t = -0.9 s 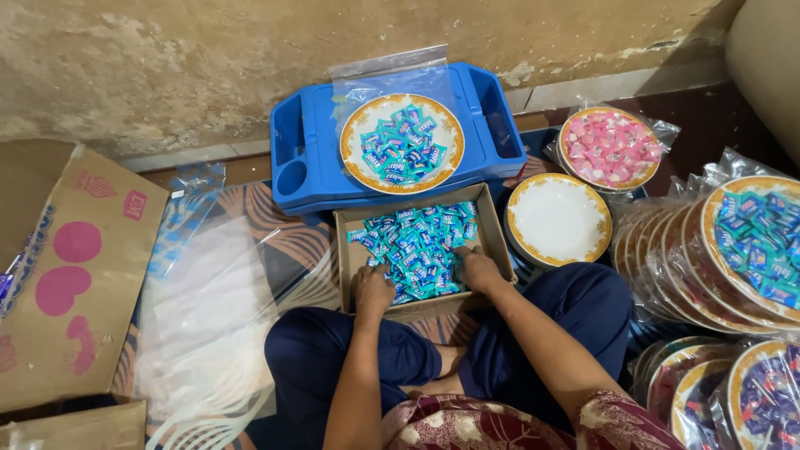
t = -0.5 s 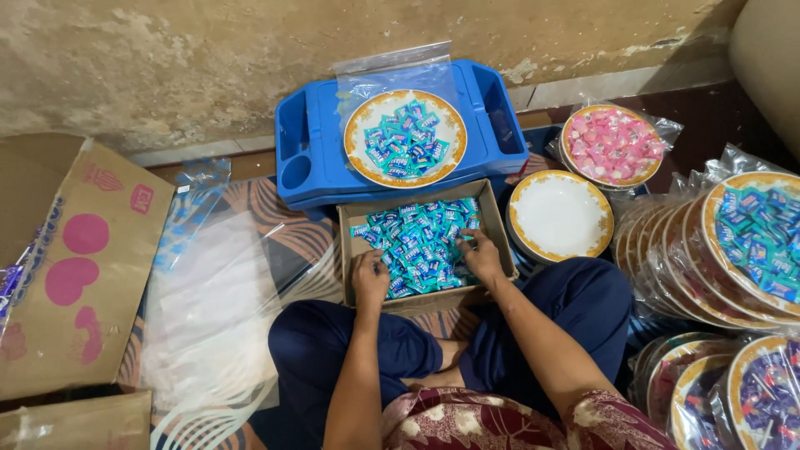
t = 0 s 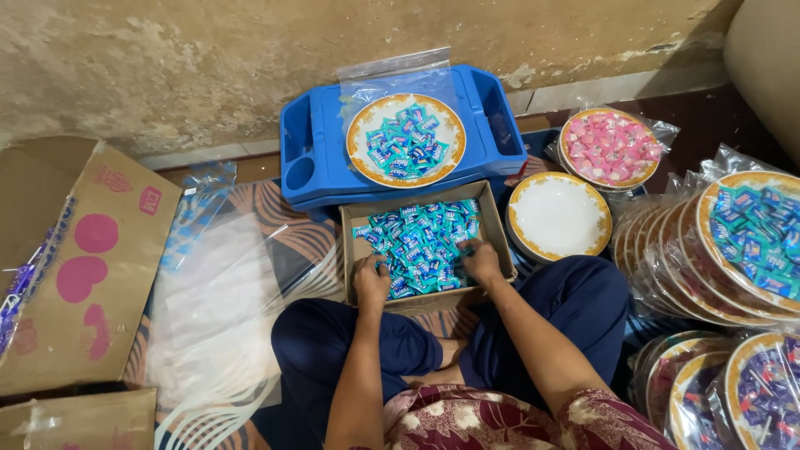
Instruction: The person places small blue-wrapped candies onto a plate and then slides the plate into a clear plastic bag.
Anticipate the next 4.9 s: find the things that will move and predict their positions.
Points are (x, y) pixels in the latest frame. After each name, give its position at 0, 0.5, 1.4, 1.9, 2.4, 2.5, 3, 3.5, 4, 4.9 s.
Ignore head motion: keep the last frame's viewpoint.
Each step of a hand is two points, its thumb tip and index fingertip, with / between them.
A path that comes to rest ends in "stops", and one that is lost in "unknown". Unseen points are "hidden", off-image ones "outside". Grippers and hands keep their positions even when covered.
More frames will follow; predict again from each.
left hand: (383, 266)/(387, 261) (383, 264)/(387, 261) (377, 252)/(380, 238) (392, 282)/(393, 268) (383, 274)/(388, 256) (379, 270)/(385, 253) (367, 197)/(377, 188) (373, 236)/(376, 229) (395, 278)/(394, 268) (379, 262)/(384, 254)
right hand: (463, 261)/(459, 249) (457, 262)/(454, 254) (462, 244)/(462, 230) (463, 263)/(454, 251) (469, 247)/(457, 238) (471, 245)/(458, 237) (471, 182)/(456, 177) (466, 226)/(461, 218) (464, 270)/(457, 250) (474, 238)/(467, 234)

